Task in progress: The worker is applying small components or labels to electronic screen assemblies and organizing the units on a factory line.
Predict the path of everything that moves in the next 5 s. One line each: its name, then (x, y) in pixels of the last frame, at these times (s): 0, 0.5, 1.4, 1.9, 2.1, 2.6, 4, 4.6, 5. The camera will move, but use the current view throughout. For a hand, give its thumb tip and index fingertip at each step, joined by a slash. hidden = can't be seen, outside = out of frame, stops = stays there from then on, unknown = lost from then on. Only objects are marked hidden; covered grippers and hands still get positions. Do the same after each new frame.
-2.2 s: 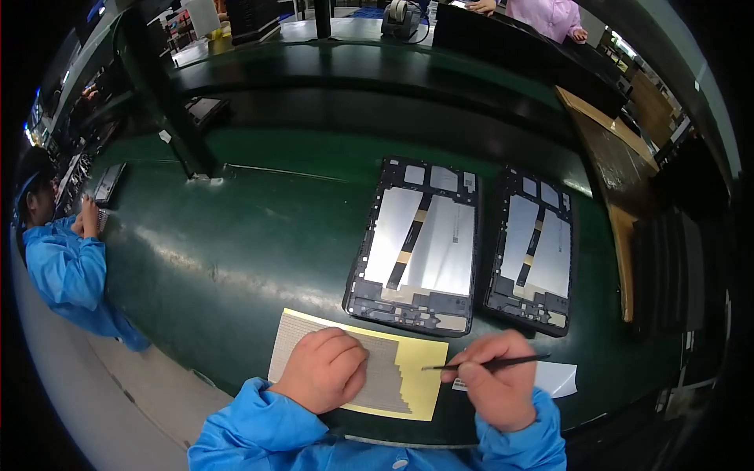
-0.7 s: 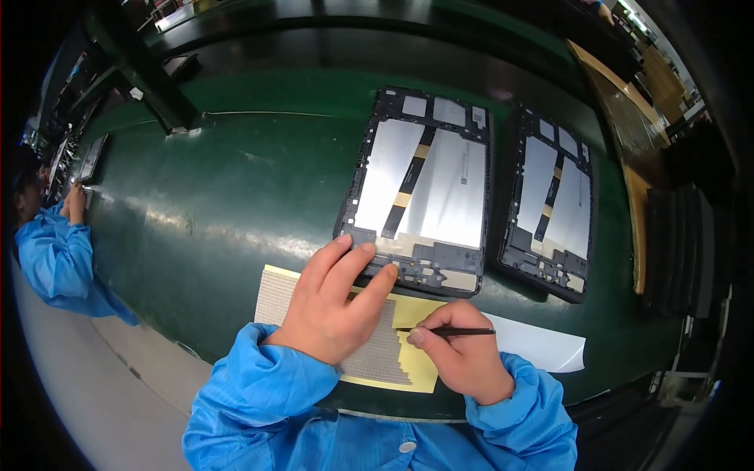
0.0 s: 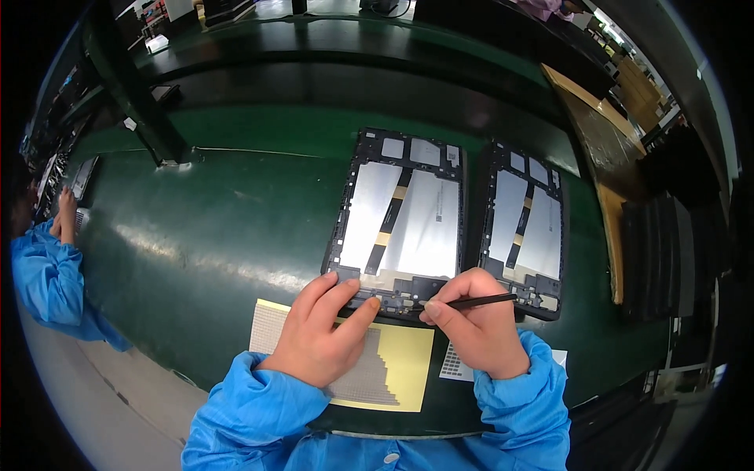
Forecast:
black tweezers: (465, 303) (464, 315) (478, 316) (495, 306) (509, 314) (528, 352) (568, 331) (555, 309) (572, 300)
tablet screen assembly: (399, 221) (399, 221) (421, 211) (392, 222) (370, 209) (383, 86) stops
left hand: (353, 326)/(374, 304) (356, 330)/(372, 300) (363, 260)/(333, 249) (314, 254)/(308, 252) (276, 240)/(272, 212) (275, 128)/(269, 130) (435, 387)/(441, 361) (479, 320)/(498, 307) (477, 324)/(505, 309)
right hand: (428, 310)/(439, 304) (423, 321)/(436, 313) (447, 312)/(466, 303) (466, 300)/(481, 292) (468, 319)/(489, 305) (508, 358)/(519, 350) (543, 328)/(551, 323) (528, 310)/(540, 304) (550, 301)/(564, 293)

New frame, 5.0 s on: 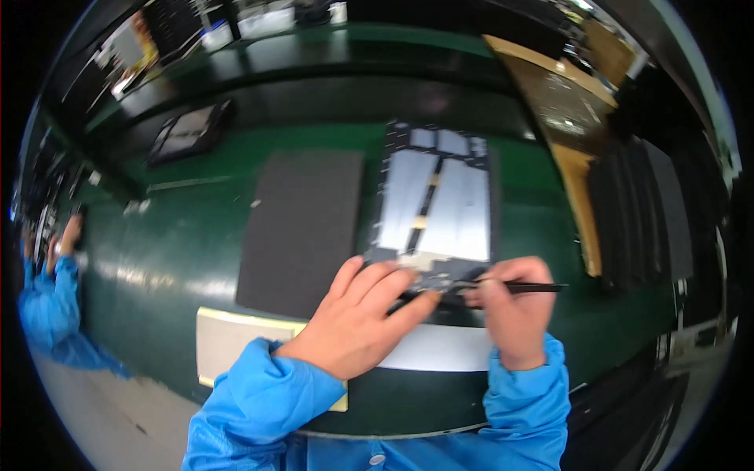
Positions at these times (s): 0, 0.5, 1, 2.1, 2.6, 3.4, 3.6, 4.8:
black tweezers: (512, 286) (352, 357) (379, 355) (483, 284) (415, 362) (407, 355) (526, 291) (505, 293)
left hand: (395, 320)/(422, 302) (282, 354)/(285, 340) (279, 354)/(281, 343) (391, 308)/(416, 286) (290, 353)/(295, 339) (274, 354)/(277, 341) (279, 356)/(279, 347) (370, 303)/(363, 264)
right hand: (483, 289)/(500, 278) (323, 370)/(335, 359) (357, 362)/(371, 350) (446, 289)/(460, 282) (376, 372)/(387, 356) (379, 359)/(392, 349) (492, 289)/(506, 284) (467, 298)/(478, 290)

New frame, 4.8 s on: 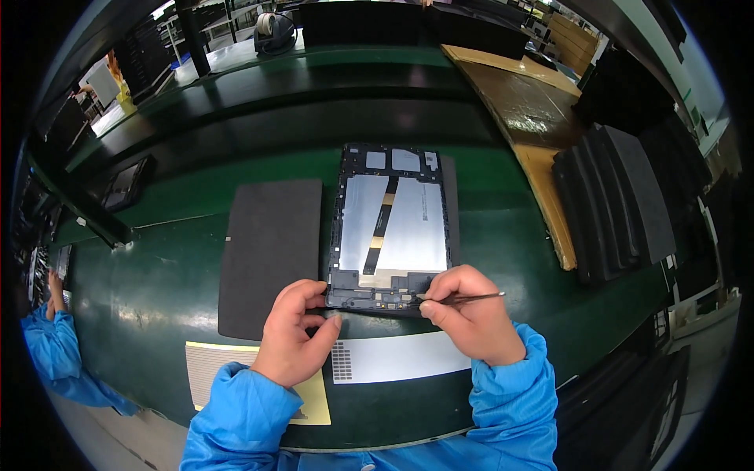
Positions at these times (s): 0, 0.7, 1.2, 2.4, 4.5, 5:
black tweezers: (462, 298) (435, 306) (485, 269) (500, 257) hidden hidden
tablet screen assembly: (391, 226) (391, 226) (398, 227) (217, 148) (151, 179) (151, 179)
left hand: (338, 322)/(326, 287) (341, 287)/(335, 272) (359, 276)/(350, 268) (203, 193)/(204, 187) (442, 441)/(455, 435) (418, 390)/(404, 345)
right hand: (425, 307)/(434, 298) (398, 312)/(407, 305) (472, 258)/(481, 258) (486, 239)/(483, 239) unknown

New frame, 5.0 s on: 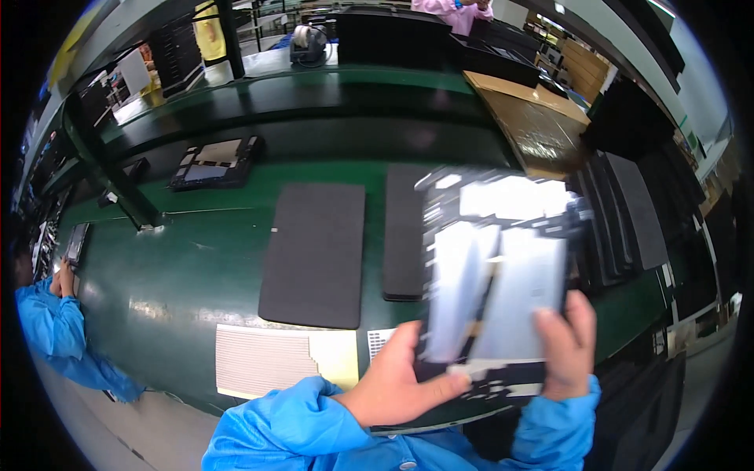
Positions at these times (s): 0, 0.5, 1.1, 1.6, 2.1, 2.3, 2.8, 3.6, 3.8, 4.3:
black tweezers: hidden hidden hidden (459, 339) (434, 326) (432, 332) (441, 326) (437, 329) (369, 310) (355, 317)
tablet screen assembly: (495, 286) (300, 240) (328, 257) (321, 252) stops
tablet screen assembly: hidden (501, 204) (430, 234) stops
left hand: (455, 366)/(441, 329) (273, 280)/(258, 246) (296, 288)/(274, 258) (380, 392)/(383, 361) (380, 396)/(383, 363) (380, 396)/(383, 364) (382, 394)/(384, 362) (360, 390)/(364, 363) (297, 345)/(296, 332) (305, 343)/(310, 327)
right hand: (553, 311)/(560, 289) (494, 196)/(501, 162) (428, 316)/(423, 311) (431, 343)/(439, 335) (408, 331)/(417, 325) (406, 334)/(415, 330) (414, 331)/(422, 325) (407, 331)/(418, 325) (344, 319)/(353, 314) (329, 323)/(338, 319)

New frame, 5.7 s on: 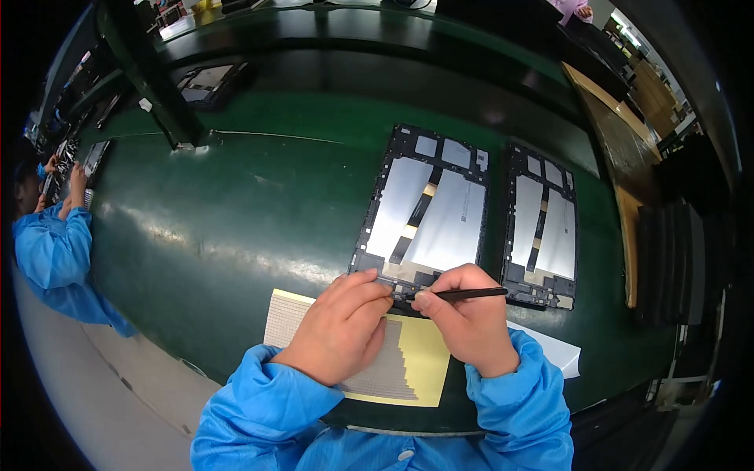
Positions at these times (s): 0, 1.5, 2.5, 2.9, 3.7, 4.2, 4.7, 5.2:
black tweezers: (458, 294) (480, 302) (482, 302) (488, 295) (595, 326) (558, 303) (550, 279) (535, 279)
tablet screen assembly: (426, 215) (426, 215) (435, 217) (436, 215) (370, 90) (292, 84) stops
tablet screen assembly: (541, 226) (541, 226) (541, 226) (541, 226) (541, 226) (519, 233) (453, 210) (380, 212)
dark gray foam pad: hidden hidden hidden hidden hidden hidden (552, 235) (533, 219)
left hand: (377, 321)/(387, 301) (376, 320)/(392, 294) (368, 279)/(350, 243) (372, 250)/(355, 220) (370, 126)/(355, 119) (475, 263)/(455, 227) (382, 245)/(361, 196) (313, 253)/(307, 212)
right hand: (421, 299)/(433, 291) (444, 305)/(456, 299) (449, 299)/(463, 293) (458, 293)/(470, 285) (592, 309)/(594, 299) (542, 297)/(550, 285) (510, 294)/(526, 275) (517, 287)/(529, 280)

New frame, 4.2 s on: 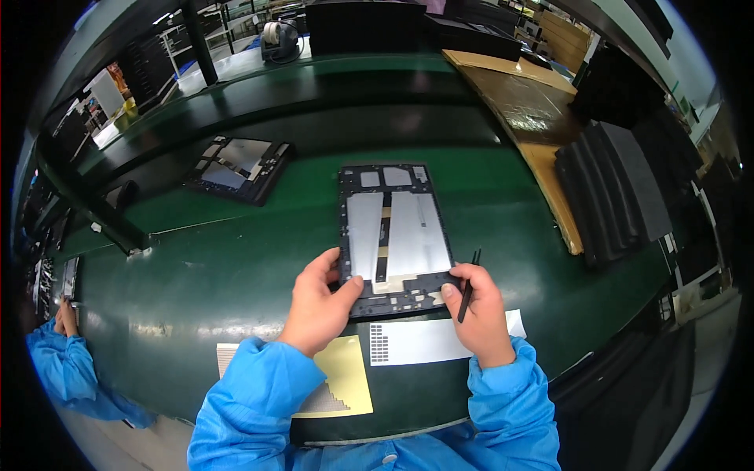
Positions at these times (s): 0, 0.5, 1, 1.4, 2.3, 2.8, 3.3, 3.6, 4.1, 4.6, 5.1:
black tweezers: (468, 287) (437, 270) (438, 273) (465, 289) (436, 333) (418, 328) (346, 321) (342, 333) (365, 356) (364, 335) (330, 319)
tablet screen assembly: (395, 239) (323, 243) (274, 264) (303, 256) stops
dark gray foam pad: hidden (422, 229) (416, 218) (448, 224) stops
left hand: (362, 280)/(343, 254) (271, 290)/(254, 256) (231, 310)/(224, 280) (263, 303)/(249, 272) (383, 386)/(382, 359) (317, 370)/(314, 353) (292, 355)/(293, 338) (299, 360)/(302, 340) (304, 360)/(300, 337) (303, 361)/(288, 334) (299, 359)/(287, 333)
right hand: (445, 287)/(453, 273) (400, 297)/(409, 274) (422, 286)/(431, 275) (448, 294)/(449, 279) (409, 342)/(417, 334) (376, 338)/(386, 329) (317, 332)/(324, 325) (316, 339)/(320, 330) (341, 370)/(351, 363) (333, 347)/(344, 337) (303, 330)/(312, 324)

